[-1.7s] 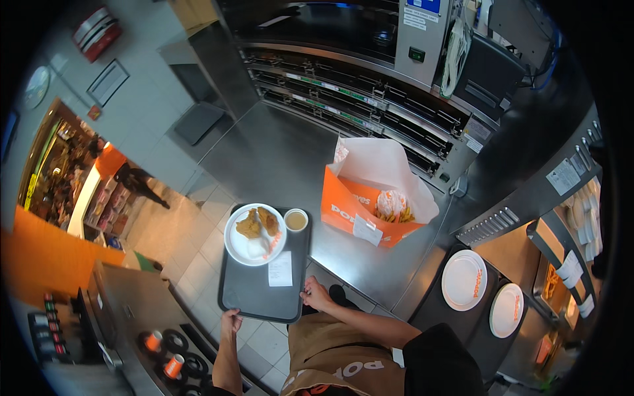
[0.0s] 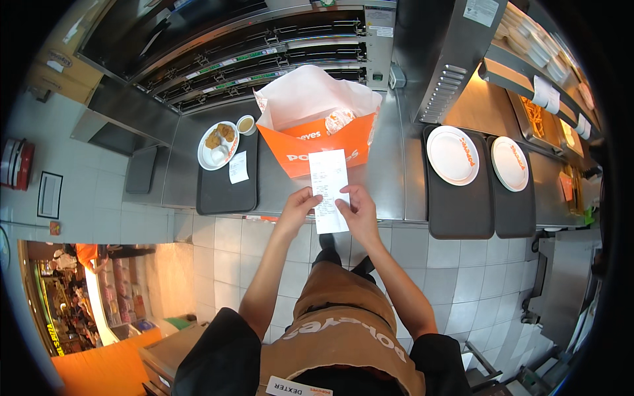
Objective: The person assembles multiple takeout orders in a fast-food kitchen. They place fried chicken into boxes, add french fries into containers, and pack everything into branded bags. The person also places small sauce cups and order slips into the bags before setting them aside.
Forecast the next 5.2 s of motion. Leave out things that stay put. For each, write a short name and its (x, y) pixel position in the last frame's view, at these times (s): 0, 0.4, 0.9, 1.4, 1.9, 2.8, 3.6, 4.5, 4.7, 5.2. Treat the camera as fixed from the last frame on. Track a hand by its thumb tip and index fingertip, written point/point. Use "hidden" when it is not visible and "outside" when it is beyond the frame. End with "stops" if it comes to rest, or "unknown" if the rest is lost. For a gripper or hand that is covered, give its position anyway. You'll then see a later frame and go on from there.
left hand: (316, 194)/(320, 192) (285, 154)/(280, 137) (390, 148)/(391, 140) (482, 209)/(482, 194) (492, 202)/(487, 196) (558, 141)/(556, 136) (555, 141)/(552, 132) (522, 214)/(511, 207) (521, 214)/(512, 205) (525, 211)/(518, 199)
right hand: (336, 201)/(341, 192) (330, 210)/(331, 200) (422, 267)/(425, 262) (493, 279)/(494, 275) (547, 223)/(548, 218) (550, 139)/(551, 134) (572, 147)/(572, 139) (524, 179)/(513, 163) (523, 182)/(514, 163) (522, 178)/(519, 158)

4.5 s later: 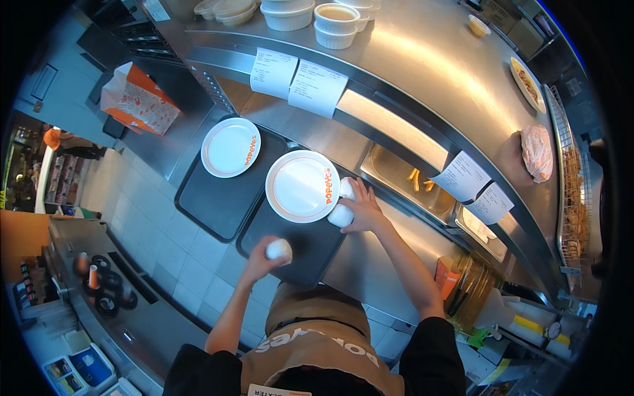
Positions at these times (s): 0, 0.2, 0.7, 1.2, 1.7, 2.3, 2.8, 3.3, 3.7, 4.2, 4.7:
white wrapped rice portion: (278, 250) (300, 251) (318, 258) (325, 258) (322, 252) (328, 247) stops
small gravy cup: (336, 19) (336, 19) (336, 19) (336, 19) (336, 19) (336, 19) (362, 45) (291, 225) (269, 248) (264, 231) (264, 231)
small gravy cup: outside outside outside outside outside outside outside (294, 62) (263, 209) (271, 213) (271, 213)
large gravy cup: (287, 4) (287, 4) (287, 4) (287, 4) (287, 4) (287, 4) (287, 4) (287, 4) (287, 4) (287, 4) outside
left hand: (289, 257)/(281, 241) (303, 260)/(300, 244) (321, 264)/(321, 245) (336, 234)/(332, 226) (316, 264)/(324, 242) (290, 45)/(280, 24) outside (281, 87)/(305, 15) (259, 220)/(266, 195) (248, 201)/(257, 182) (311, 12)/outside
right hand: (348, 229)/(341, 202) (341, 231)/(342, 202) (340, 225)/(350, 199) (349, 201)/(355, 180) (336, 237)/(340, 225) (345, 66)/(398, 29) (351, 64)/(419, 35) (282, 228)/(322, 220) (262, 249)/(286, 245) (257, 232)/(279, 228) (278, 261)/(305, 257)

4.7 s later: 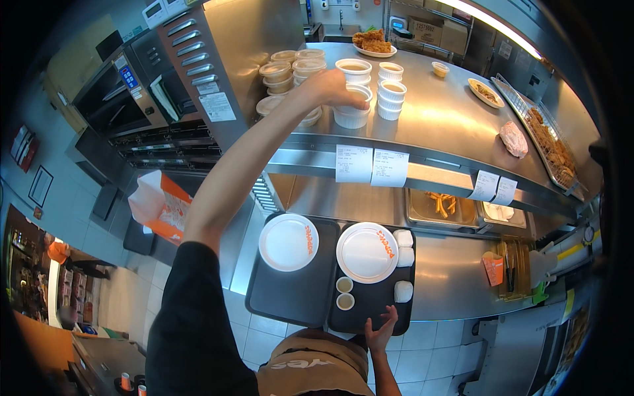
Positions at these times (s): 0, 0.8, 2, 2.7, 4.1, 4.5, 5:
dark serving tray: (288, 271) (288, 271) (288, 271) (281, 273) (264, 265) stops
dark serving tray: (372, 280) (372, 280) (372, 280) (376, 286) (431, 290) stops
white Popeyes plate: (288, 243) (288, 243) (288, 243) (275, 244) (261, 244) (261, 244) (257, 240)
large gravy cup: (354, 96) (310, 175) (326, 229) (301, 230) stops
metal tongs with dark handle: (509, 269) (509, 269) (509, 269) (509, 269) (510, 271) (380, 314) (279, 211)
left hand: (363, 110)/(342, 85) (310, 199)/(307, 157) (321, 241)/(313, 219) (235, 288)/(235, 277) (377, 338)/(377, 332) (392, 334)/(385, 316) (300, 240)/(291, 228)
right hand: (369, 321)/(392, 306) (311, 310)/(313, 296) (380, 326)/(388, 320) (406, 330)/(393, 326) (505, 280)/(507, 278) (392, 343)/(393, 342) (276, 255)/(286, 252)

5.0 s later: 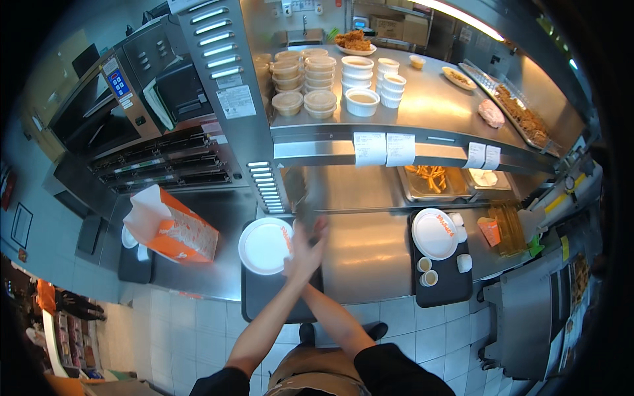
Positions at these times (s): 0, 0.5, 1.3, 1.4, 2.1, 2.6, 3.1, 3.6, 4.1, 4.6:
white Popeyes plate: (266, 246) (284, 293) (500, 376) (516, 382) (547, 382) hidden (578, 325) (581, 319) stops
metal tongs with dark handle: (302, 205) (323, 154) (480, 296) (491, 309) hidden (577, 331) (581, 274) (585, 266) (582, 293) (587, 274)
fried chicken piece: hidden hidden hidden hidden hidden hidden (578, 273) (583, 268) (571, 316) (571, 316)
left hand: (325, 231)/(313, 221) (342, 180)/(326, 172) (393, 299)/(379, 283) (472, 324)/(471, 306) (576, 315)/(577, 306) (565, 330)/(566, 321) (575, 273)/(578, 263) (581, 267)/(581, 257) (577, 288)/(582, 282) (581, 265)/(585, 262)
right hand: (287, 258)/(294, 253) (312, 312)/(316, 304) outside/(476, 393) outside outside unknown

